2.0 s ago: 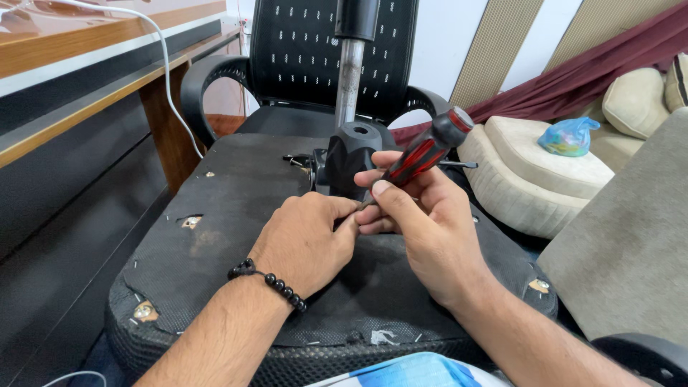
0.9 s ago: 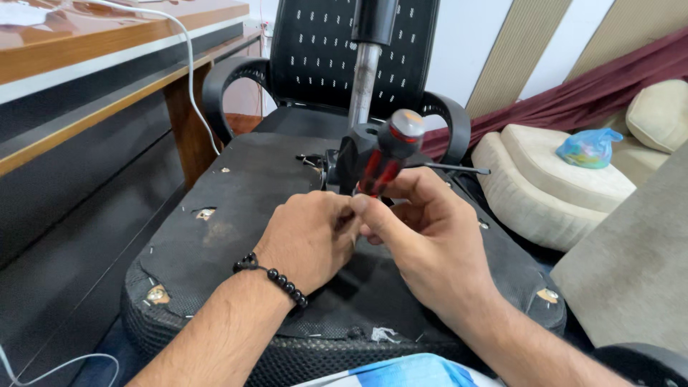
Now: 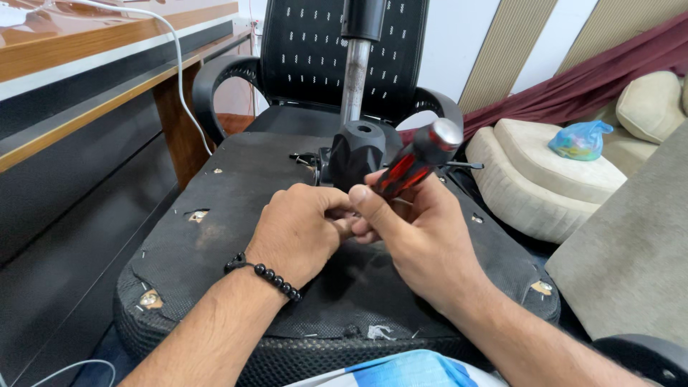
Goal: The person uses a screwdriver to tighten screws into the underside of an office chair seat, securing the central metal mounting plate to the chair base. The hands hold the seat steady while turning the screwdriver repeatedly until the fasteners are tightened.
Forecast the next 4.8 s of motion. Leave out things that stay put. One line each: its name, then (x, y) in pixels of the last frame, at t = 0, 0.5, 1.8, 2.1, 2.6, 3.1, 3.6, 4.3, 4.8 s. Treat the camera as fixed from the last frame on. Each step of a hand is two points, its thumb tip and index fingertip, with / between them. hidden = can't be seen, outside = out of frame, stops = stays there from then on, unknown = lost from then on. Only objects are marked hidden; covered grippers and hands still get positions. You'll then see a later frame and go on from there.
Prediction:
red and black screwdriver: (401, 173) (408, 155) (396, 156) (398, 161) (397, 161) (371, 159) (371, 150) (391, 160) (400, 150)
left hand: (354, 218)/(358, 214) (352, 216)/(362, 208) (359, 210)/(353, 237) (363, 214)/(354, 242) (365, 210)/(352, 238) (362, 211)/(358, 230) (358, 203)/(355, 207) (366, 210)/(361, 222) (351, 216)/(357, 222)
right hand: (365, 193)/(366, 181) (373, 184)/(380, 174) (376, 196)/(366, 161) (364, 196)/(370, 182) (362, 197)/(367, 177) (356, 202)/(356, 186) (357, 199)/(363, 179) (362, 194)/(373, 178) (379, 192)/(368, 165)

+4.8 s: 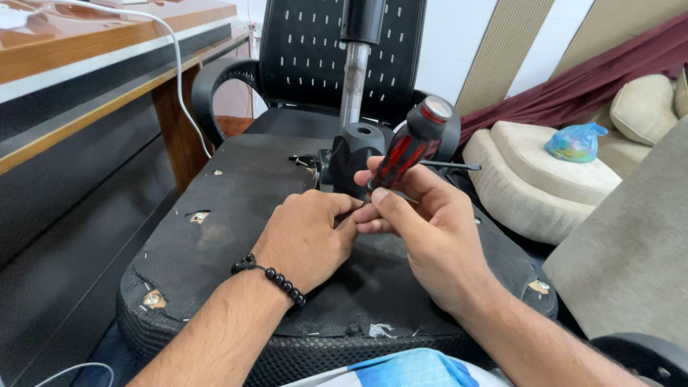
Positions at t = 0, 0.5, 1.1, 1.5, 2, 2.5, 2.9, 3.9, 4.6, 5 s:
red and black screwdriver: (401, 154) (400, 149) (396, 150) (402, 155) (388, 151) (404, 153) (410, 158) (380, 147) (411, 175) (404, 164)
left hand: (353, 219)/(359, 225) (363, 211)/(360, 224) (355, 215)/(356, 234) (359, 213)/(358, 234) (360, 214)/(363, 221) (363, 213)/(357, 236) (359, 214)/(363, 226) (364, 214)/(362, 218) (355, 224)/(356, 234) (349, 228)/(348, 244)
right hand: (381, 195)/(370, 168) (373, 188)/(374, 182) (381, 194)/(368, 173) (380, 196)/(370, 170) (371, 193)/(373, 182) (372, 190)/(383, 181) (384, 187)/(377, 163) (363, 194)/(362, 179) (365, 191)/(368, 183) (364, 192)/(375, 183)

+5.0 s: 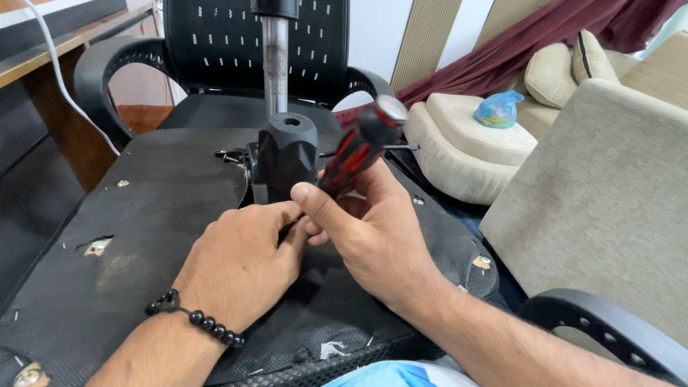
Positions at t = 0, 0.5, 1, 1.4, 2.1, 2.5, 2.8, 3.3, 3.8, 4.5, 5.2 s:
red and black screwdriver: (348, 159) (345, 160) (329, 145) (342, 165) (331, 159) (341, 167) (337, 156) (330, 146) (335, 162) (338, 150) (329, 144)
left hand: (296, 235)/(297, 252) (306, 225)/(305, 248) (309, 223)/(308, 231) (315, 222)/(308, 239) (306, 229)/(297, 249) (313, 222)/(305, 244) (299, 225)/(305, 235) (306, 225)/(304, 237) (305, 221)/(299, 236) (308, 222)/(298, 238) (306, 210)/(300, 237)
right hand: (306, 196)/(319, 182) (305, 195)/(315, 180) (312, 198)/(305, 167) (301, 200)/(311, 187) (298, 203)/(308, 179) (309, 206)/(301, 170) (310, 200)/(305, 167) (311, 199)/(306, 174) (294, 202)/(302, 180) (301, 194)/(320, 179) (300, 190)/(307, 175)

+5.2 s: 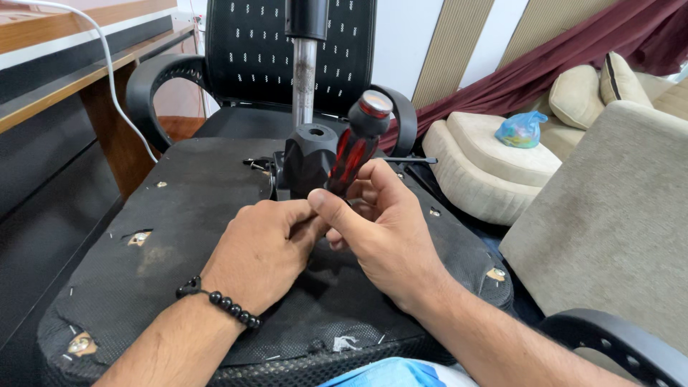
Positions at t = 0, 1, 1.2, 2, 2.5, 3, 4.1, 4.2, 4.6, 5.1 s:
red and black screwdriver: (349, 156) (365, 150) (359, 147) (356, 155) (345, 162) (350, 159) (365, 167) stops
left hand: (325, 216)/(318, 241) (327, 212)/(333, 222) (327, 214)/(323, 237) (324, 216)/(324, 229) (321, 221)/(317, 236) (322, 219)/(320, 235) (331, 225)/(326, 231) (330, 223)/(327, 233) (325, 225)/(329, 229) (326, 223)/(330, 222)
right hand: (321, 197)/(327, 184) (334, 187)/(330, 177) (337, 190)/(328, 174) (333, 196)/(326, 174) (330, 202)/(326, 184) (328, 205)/(322, 178) (321, 201)/(332, 184) (321, 196)/(333, 187) (326, 195)/(337, 185) (335, 196)/(333, 176)

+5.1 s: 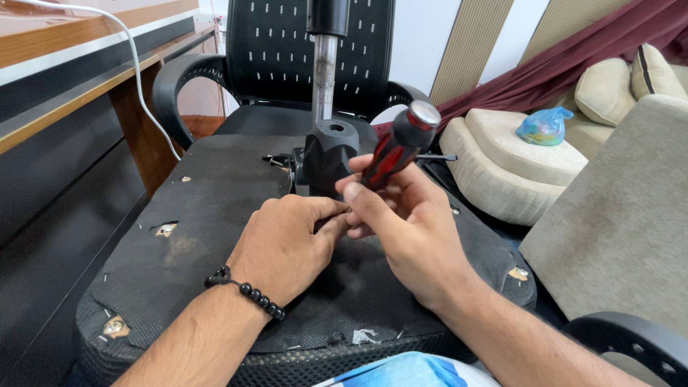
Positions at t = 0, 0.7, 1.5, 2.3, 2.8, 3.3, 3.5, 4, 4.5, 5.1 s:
red and black screwdriver: (388, 158) (386, 158) (377, 147) (385, 151) (382, 149) (380, 149) (378, 147) (377, 153) (381, 151) (387, 159)
left hand: (348, 218)/(351, 217) (352, 217)/(347, 229) (350, 218)/(348, 218) (338, 217)/(342, 232) (348, 216)/(345, 234) (352, 214)/(350, 226) (347, 215)/(344, 233) (358, 214)/(348, 235) stops

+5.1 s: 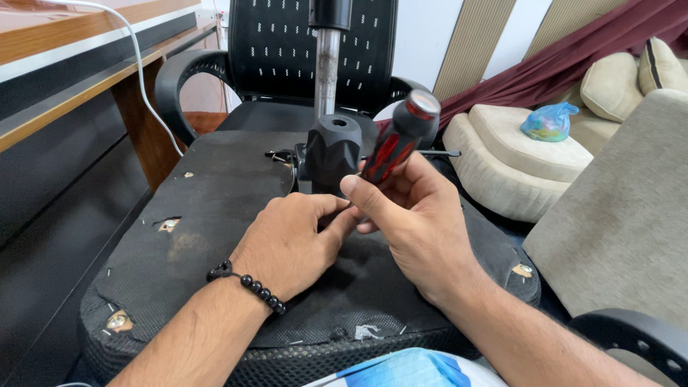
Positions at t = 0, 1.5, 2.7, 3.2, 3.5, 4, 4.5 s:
red and black screwdriver: (388, 153) (375, 149) (386, 146) (390, 147) (377, 140) (377, 157) (387, 159)
left hand: (361, 211)/(353, 227) (342, 214)/(346, 226) (348, 207)/(343, 234) (344, 210)/(338, 231) (346, 212)/(346, 221) (338, 220)/(343, 221) (351, 218)/(346, 230)
right hand: (354, 184)/(361, 175) (358, 188)/(353, 172) (356, 181)/(362, 172) (364, 186)/(358, 146) (361, 182)/(349, 163) (351, 199)/(350, 166) (348, 193)/(346, 178)

